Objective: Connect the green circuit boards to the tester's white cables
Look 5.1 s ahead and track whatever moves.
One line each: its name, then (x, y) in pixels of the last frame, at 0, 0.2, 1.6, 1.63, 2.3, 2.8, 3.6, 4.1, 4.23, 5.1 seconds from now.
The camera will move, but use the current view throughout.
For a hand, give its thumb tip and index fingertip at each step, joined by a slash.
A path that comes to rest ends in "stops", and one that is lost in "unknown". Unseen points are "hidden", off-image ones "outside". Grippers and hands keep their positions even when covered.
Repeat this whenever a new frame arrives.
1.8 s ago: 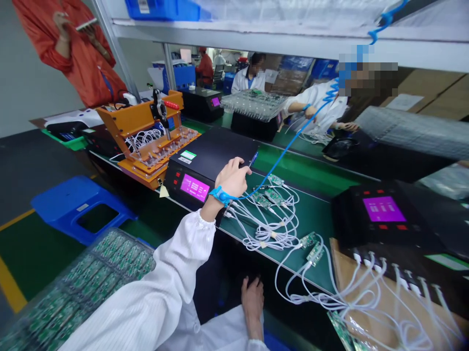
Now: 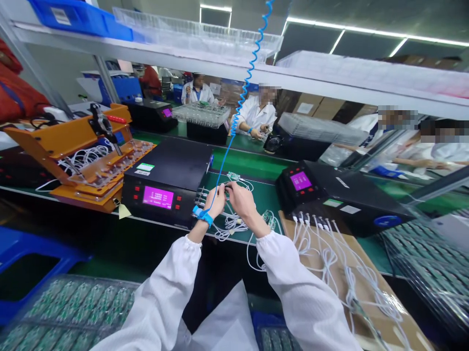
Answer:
green circuit board: (234, 176) (234, 176) (235, 176) (235, 176) (237, 175) (253, 167) (234, 177) (234, 170) (222, 177) (238, 179)
green circuit board: (233, 188) (233, 188) (233, 188) (233, 188) (233, 188) (233, 188) (225, 186) (223, 186) (218, 188) (230, 177)
white tester cable: (247, 188) (247, 188) (240, 198) (241, 198) (244, 198) (249, 193) hidden hidden hidden (248, 200)
left hand: (224, 183)/(226, 195) (226, 183)/(222, 200) (229, 182)/(227, 180) (230, 182)/(229, 180) (239, 174)/(238, 186) (246, 179)/(242, 187) (239, 183)/(241, 188) (232, 192)/(231, 190) (229, 188)/(225, 185) (231, 175)/(237, 183)
right hand: (227, 189)/(226, 187) (231, 185)/(229, 183) (239, 185)/(235, 178) (240, 185)/(236, 178) (241, 181)/(238, 178) (247, 164)/(249, 164) (242, 169)/(243, 171) (231, 170)/(232, 165) (224, 183)/(219, 177) (241, 179)/(235, 177)

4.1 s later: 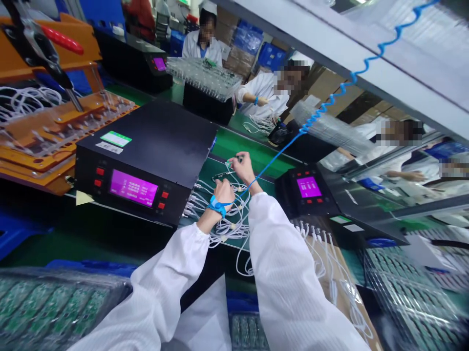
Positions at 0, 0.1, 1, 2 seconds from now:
green circuit board: (236, 160) (220, 165) (240, 173) (273, 160)
green circuit board: (220, 176) (214, 179) (231, 167) (238, 173)
left hand: (230, 187)/(229, 183) (228, 182)/(223, 176) (234, 167)/(239, 178) (239, 180)/(238, 184)
right hand: (232, 159)/(234, 153) (221, 173)/(217, 165) (244, 173)/(236, 169) (276, 148)/(276, 155)

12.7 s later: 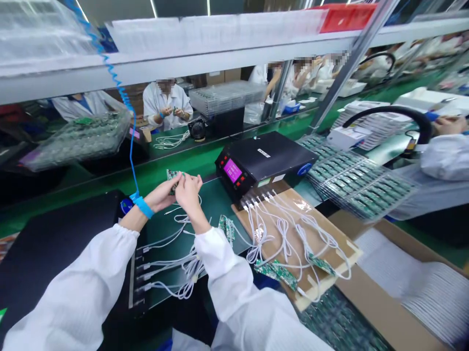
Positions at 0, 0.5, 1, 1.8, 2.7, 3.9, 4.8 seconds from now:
bunch of green circuit boards: (174, 178) (150, 184) (150, 180) (151, 180) (153, 179) (152, 181) (163, 181)
white tester cable: (180, 219) (185, 215) (184, 217) (181, 223) (175, 221) (178, 223) (170, 227)
left hand: (186, 173)/(189, 179) (157, 181)/(153, 177) (158, 178)/(151, 177) (158, 177)/(152, 177) (160, 177)/(152, 177) (162, 181)/(152, 180) (172, 186)/(165, 186)
right hand: (182, 176)/(181, 175) (186, 190)/(195, 183) (186, 192)/(187, 189) (175, 205)/(175, 204) (170, 194)/(174, 193) (174, 193)/(173, 194) (171, 186)/(171, 181)

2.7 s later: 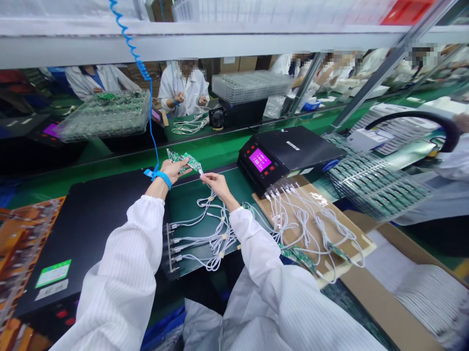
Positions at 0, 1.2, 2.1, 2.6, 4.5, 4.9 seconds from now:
bunch of green circuit boards: (185, 161) (185, 162) (194, 163) (195, 164) (182, 160) (166, 157)
white tester cable: (208, 202) (209, 204) (210, 205) (209, 205) (207, 203) (210, 189)
left hand: (192, 159)/(185, 159) (193, 164)/(185, 161) (203, 169)/(195, 169) (203, 169)/(196, 170) (191, 168)/(187, 165) (177, 159)/(172, 157)
right hand: (200, 177)/(201, 176) (201, 177)/(199, 177) (205, 168)/(202, 165) (204, 167)/(202, 169) (193, 171)/(191, 172) (186, 191)/(182, 192)

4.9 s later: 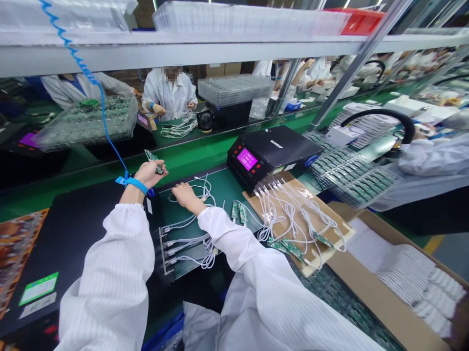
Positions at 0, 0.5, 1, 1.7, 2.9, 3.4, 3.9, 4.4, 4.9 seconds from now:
bunch of green circuit boards: (155, 162) (167, 166) (167, 165) (170, 167) hidden (190, 169) (193, 175) stops
white tester cable: (202, 190) (203, 194) (204, 198) (201, 200) (202, 203) (200, 205) stops
left hand: (166, 163)/(161, 161) (177, 168)/(174, 164) stops

